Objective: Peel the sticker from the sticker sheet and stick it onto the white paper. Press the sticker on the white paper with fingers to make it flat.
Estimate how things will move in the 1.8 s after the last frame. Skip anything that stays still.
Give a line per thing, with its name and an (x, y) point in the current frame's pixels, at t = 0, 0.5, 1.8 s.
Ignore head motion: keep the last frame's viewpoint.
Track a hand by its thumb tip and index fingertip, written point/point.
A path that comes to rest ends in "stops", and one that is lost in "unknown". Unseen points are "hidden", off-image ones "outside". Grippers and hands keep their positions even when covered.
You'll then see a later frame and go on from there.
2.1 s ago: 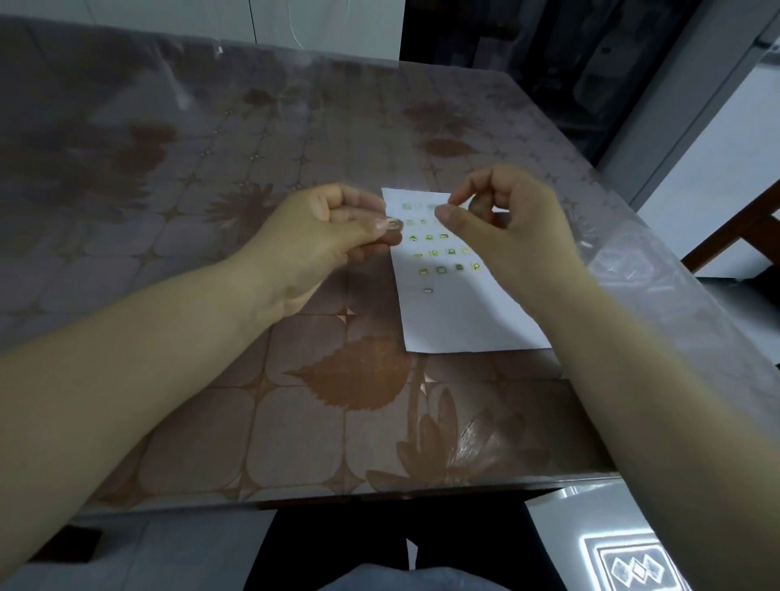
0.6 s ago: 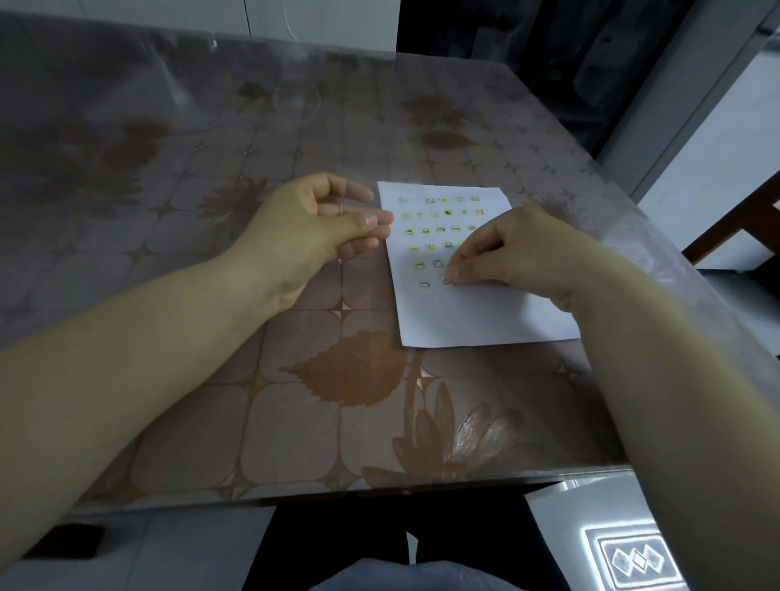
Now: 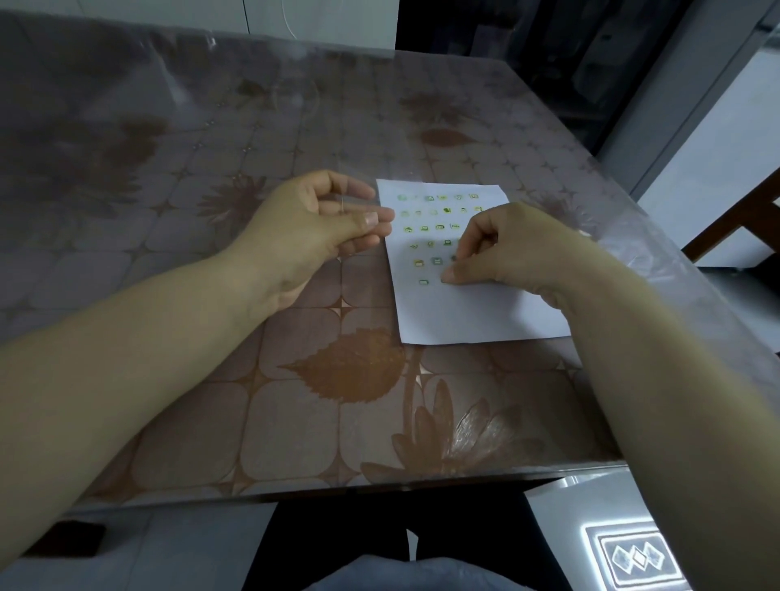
clear plastic sticker sheet: (375, 217) (389, 223) (300, 207)
green square gem sticker: hidden (394, 223) (463, 272)
left hand: (377, 219)/(375, 197) (396, 223)/(401, 201) (308, 213)/(266, 241)
right hand: (438, 282)/(455, 267) (394, 221)/(395, 207) (454, 267)/(456, 260)

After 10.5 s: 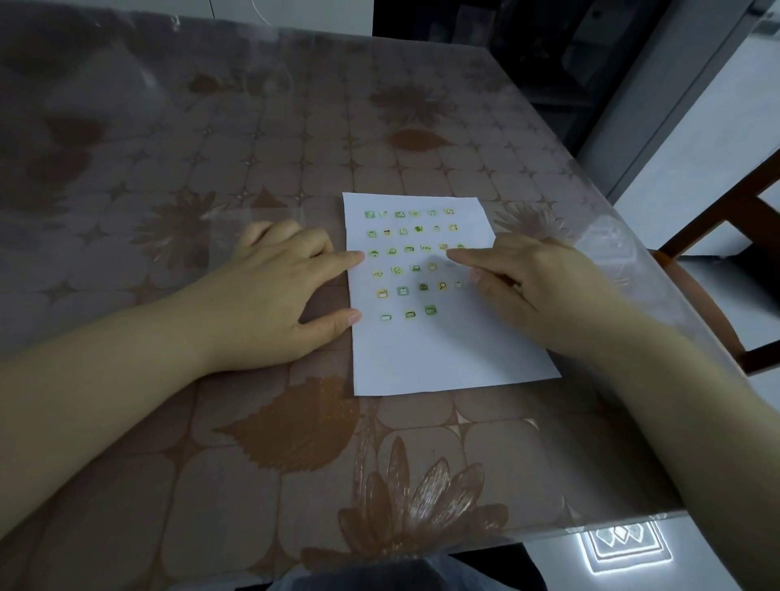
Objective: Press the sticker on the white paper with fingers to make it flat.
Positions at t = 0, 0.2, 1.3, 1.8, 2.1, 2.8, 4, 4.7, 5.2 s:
left hand: (364, 310)/(364, 250) (364, 310)/(364, 250) (362, 311)/(366, 249) (362, 311)/(360, 254) (362, 309)/(378, 259) (366, 305)/(378, 223) (375, 295)/(373, 216) (371, 293)/(395, 231) (371, 296)/(393, 227)
right hand: (478, 266)/(448, 249) (470, 269)/(445, 257) (436, 278)/(408, 254) (425, 279)/(398, 254) (416, 282)/(388, 258) (429, 270)/(399, 225) (416, 257)/(379, 242) (452, 241)/(418, 224) (444, 261)/(414, 239)

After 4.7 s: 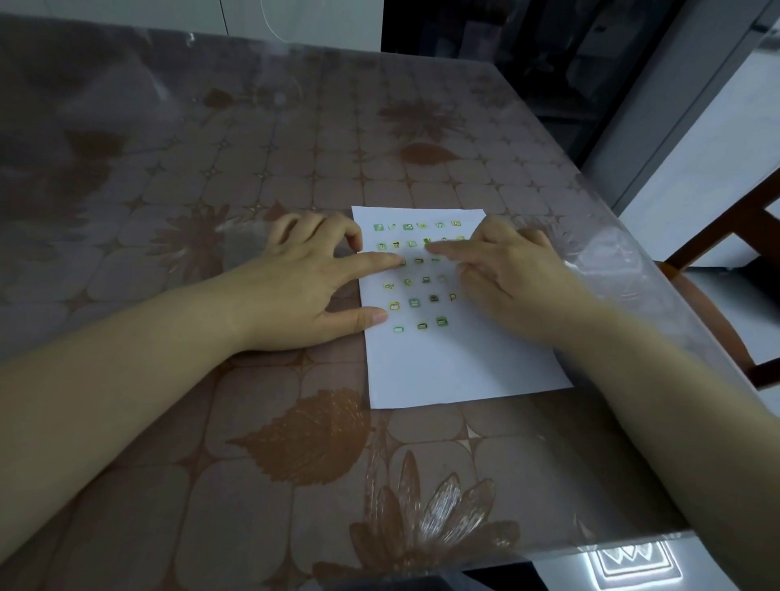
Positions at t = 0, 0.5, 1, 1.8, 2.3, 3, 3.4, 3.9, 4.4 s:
left hand: (383, 307)/(405, 245) (383, 309)/(404, 241) (384, 311)/(403, 243) (383, 314)/(378, 206) (384, 314)/(379, 216) (383, 313)/(383, 232) (386, 314)/(376, 240) (389, 307)/(373, 246) (391, 308)/(375, 246)
right hand: (462, 255)/(428, 237) (454, 275)/(424, 253) (482, 258)/(446, 246) (487, 252)/(460, 253) (491, 245)/(459, 228) (471, 240)/(439, 228) (463, 249)/(428, 232) (466, 244)/(428, 220) (446, 253)/(407, 232)

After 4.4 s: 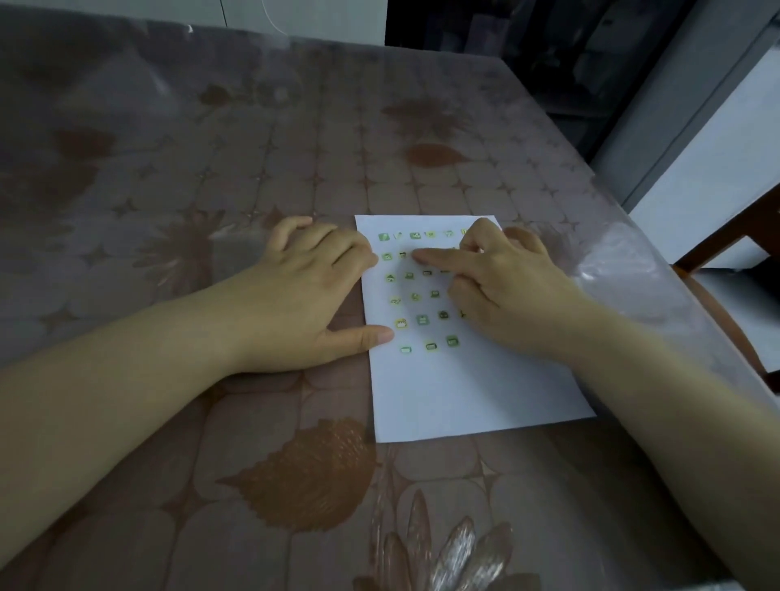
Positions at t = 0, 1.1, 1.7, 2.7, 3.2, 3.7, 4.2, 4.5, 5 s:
white paper with rows of stickers: (451, 316) (467, 339) stops
left hand: (397, 328)/(379, 256) (410, 349)/(390, 278) (412, 327)/(410, 268) (409, 313)/(391, 229) (408, 316)/(379, 244) (404, 318)/(380, 247) stops
right hand: (457, 266)/(414, 241) (448, 287)/(398, 265) (469, 268)/(426, 230) (437, 259)/(396, 243) (464, 241)/(421, 221) (457, 257)/(417, 245) (469, 250)/(428, 237) (495, 235)/(452, 221) (487, 248)/(442, 238)

